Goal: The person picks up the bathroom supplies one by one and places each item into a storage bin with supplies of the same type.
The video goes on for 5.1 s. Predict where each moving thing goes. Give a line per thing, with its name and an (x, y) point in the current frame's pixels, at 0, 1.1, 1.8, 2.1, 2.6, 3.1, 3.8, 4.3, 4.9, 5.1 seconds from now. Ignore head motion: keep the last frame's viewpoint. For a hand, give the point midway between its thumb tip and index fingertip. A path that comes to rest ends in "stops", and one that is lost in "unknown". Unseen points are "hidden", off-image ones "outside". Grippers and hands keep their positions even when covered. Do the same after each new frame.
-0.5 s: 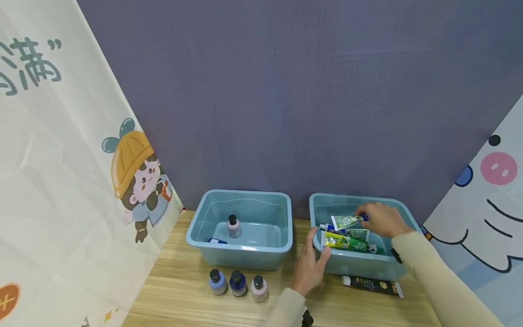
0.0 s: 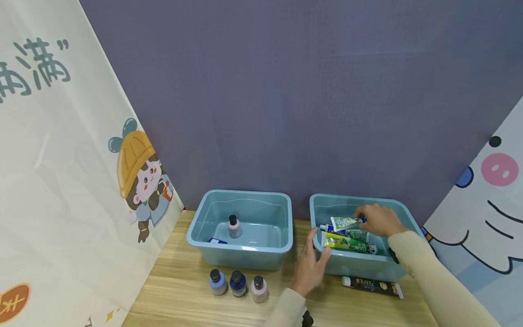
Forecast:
small white and green toothpaste tube with blue cap: (346, 223) (346, 225) (347, 225) (351, 244) hidden hidden hidden hidden hidden hidden
right hand: (360, 224) (362, 228) (362, 227) (361, 223) (362, 223) (361, 220) (372, 228) (386, 239) (390, 263) (387, 271)

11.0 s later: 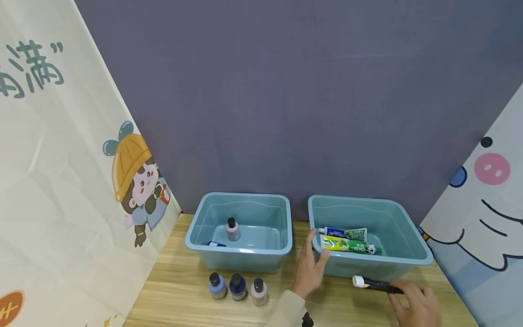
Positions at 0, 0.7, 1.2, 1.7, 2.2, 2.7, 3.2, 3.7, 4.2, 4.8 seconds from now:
black toothpaste tube with white cap: (383, 286) (393, 272) (390, 259) (384, 242) (377, 236) (379, 230) (378, 229) (372, 223) (367, 219) (361, 220)
right hand: (393, 290) (410, 278) (407, 264) (398, 246) (387, 235) (390, 235) (388, 232) (380, 227) (373, 224) (369, 224)

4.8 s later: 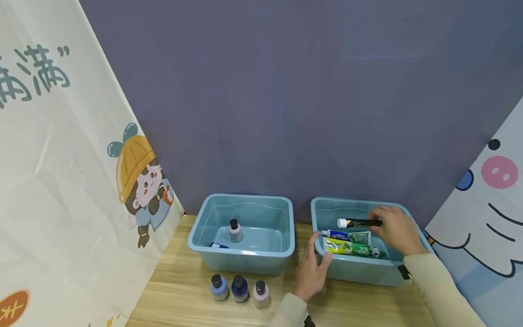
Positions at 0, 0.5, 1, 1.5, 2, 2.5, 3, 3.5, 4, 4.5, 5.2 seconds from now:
black toothpaste tube with white cap: (364, 223) (361, 223) (356, 223) (352, 221) (349, 225) (347, 230) (352, 243) stops
left hand: (327, 243) (327, 242) (327, 242) (327, 242) (327, 242) (327, 242) (327, 242) (326, 243) (325, 244) (321, 265) (287, 310)
right hand: (373, 227) (369, 226) (364, 226) (362, 226) (359, 228) (362, 232) (363, 224) (359, 224) (353, 229) (341, 238) (310, 248)

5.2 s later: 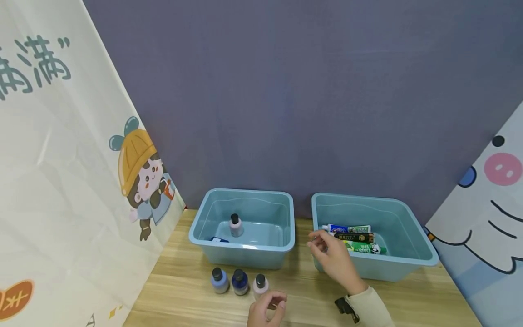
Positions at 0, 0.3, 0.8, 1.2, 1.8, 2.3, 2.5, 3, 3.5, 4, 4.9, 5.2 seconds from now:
light blue bottle with black cap: (220, 281) (220, 281) (220, 281) (220, 281) (219, 280) (219, 280) (219, 280) (219, 280) (218, 280) (216, 280) (213, 269) (213, 267)
left hand: (287, 304) (254, 304) (216, 290) (214, 286) (217, 282) (219, 281) (219, 281) (220, 281) (219, 281) (215, 280) (215, 271) (214, 268)
right hand: (311, 243) (298, 242) (291, 233) (291, 233) stops

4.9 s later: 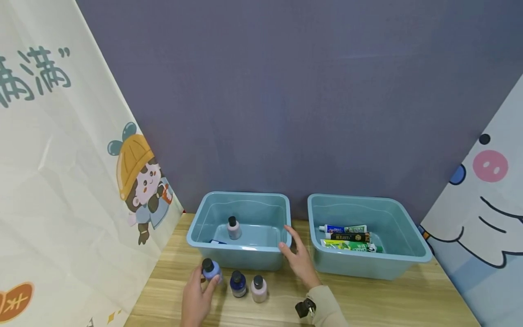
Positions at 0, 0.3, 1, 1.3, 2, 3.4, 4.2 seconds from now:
light blue bottle with black cap: (211, 271) (211, 268) (213, 263) (213, 261) (212, 256) (211, 233) (213, 226)
left hand: (213, 273) (213, 270) (215, 265) (216, 263) (215, 256) (215, 235) (216, 228)

